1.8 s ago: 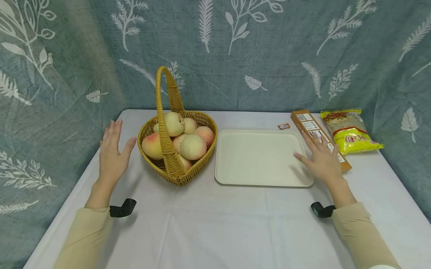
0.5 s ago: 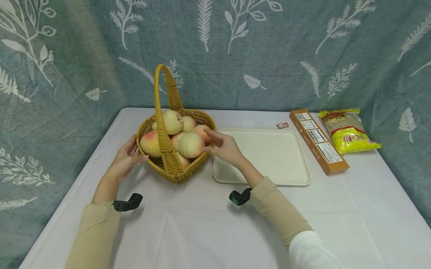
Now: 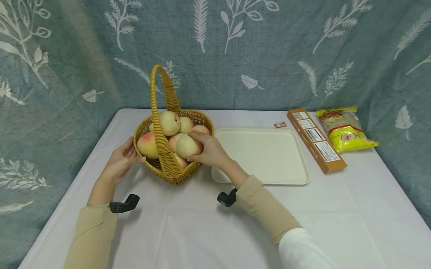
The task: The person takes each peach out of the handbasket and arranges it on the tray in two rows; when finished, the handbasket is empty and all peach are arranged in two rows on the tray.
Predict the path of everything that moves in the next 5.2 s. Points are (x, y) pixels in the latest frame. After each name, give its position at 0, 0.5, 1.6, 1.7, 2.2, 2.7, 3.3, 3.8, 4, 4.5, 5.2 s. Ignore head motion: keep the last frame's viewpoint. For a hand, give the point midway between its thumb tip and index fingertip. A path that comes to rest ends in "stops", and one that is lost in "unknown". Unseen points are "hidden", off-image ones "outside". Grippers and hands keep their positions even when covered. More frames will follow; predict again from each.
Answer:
pale yellow and pink peach: (189, 146) (188, 145) (212, 125) (217, 122) (231, 132) (228, 139) (225, 138) (225, 134) stops
right hand: (181, 145) (178, 145) (206, 123) (212, 121) (223, 127) (219, 133) (219, 135) (218, 131) (218, 131) (219, 125) (183, 124)

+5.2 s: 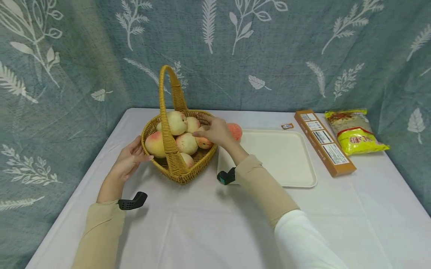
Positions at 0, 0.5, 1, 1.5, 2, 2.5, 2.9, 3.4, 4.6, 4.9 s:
pale yellow and red peach: (176, 123) (175, 124) (172, 123) (175, 122) (175, 124) (176, 123) (179, 123) (202, 119) (254, 131) (253, 132)
right hand: (190, 124) (171, 118) (165, 119) (168, 121) (168, 114) (169, 125) (170, 122) (198, 117) (248, 129) (247, 131)

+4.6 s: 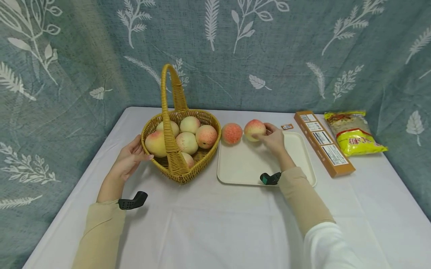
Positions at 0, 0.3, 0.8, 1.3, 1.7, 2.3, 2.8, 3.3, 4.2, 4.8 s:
right hand: (248, 129) (247, 131) (247, 132) (244, 133) (246, 133) (244, 132) (248, 128) (227, 117) (192, 129) (194, 139)

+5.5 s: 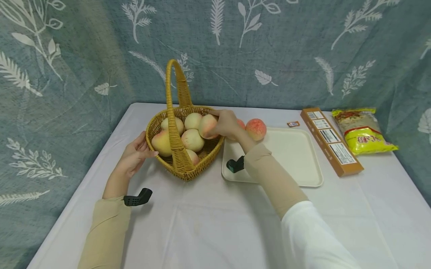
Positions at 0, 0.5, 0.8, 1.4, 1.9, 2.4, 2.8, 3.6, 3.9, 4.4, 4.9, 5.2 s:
pale yellow and pink peach: (209, 127) (218, 120) (230, 119) (264, 121) (278, 125) (282, 135) (279, 137) (280, 134) (278, 131) stops
right hand: (198, 124) (210, 117) (223, 117) (257, 117) (272, 122) (274, 131) (270, 133) (271, 131) (267, 130) (266, 129) (270, 121) (245, 108)

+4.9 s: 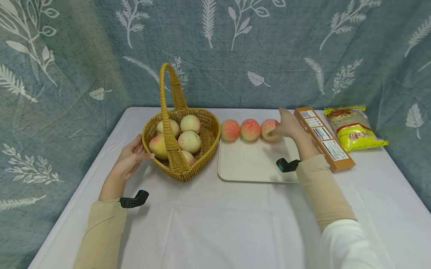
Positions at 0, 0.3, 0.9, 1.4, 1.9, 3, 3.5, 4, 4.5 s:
pink speckled pale peach: (189, 142) (189, 142) (189, 142) (188, 142) (191, 143) (196, 140) (213, 127) (244, 128) (270, 128)
right hand: (263, 121) (238, 109) (184, 134) (178, 140) (182, 142) (185, 138) (204, 126) (234, 125) (260, 127)

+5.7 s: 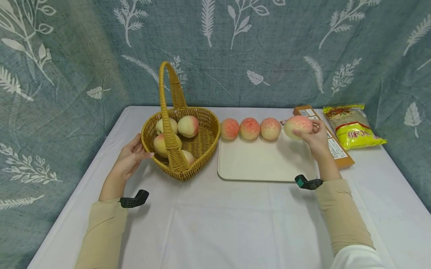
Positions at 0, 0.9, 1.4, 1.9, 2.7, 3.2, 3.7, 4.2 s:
right hand: (290, 125) (286, 129) (285, 128) (284, 127) (284, 127) (263, 112) (212, 120) (178, 143)

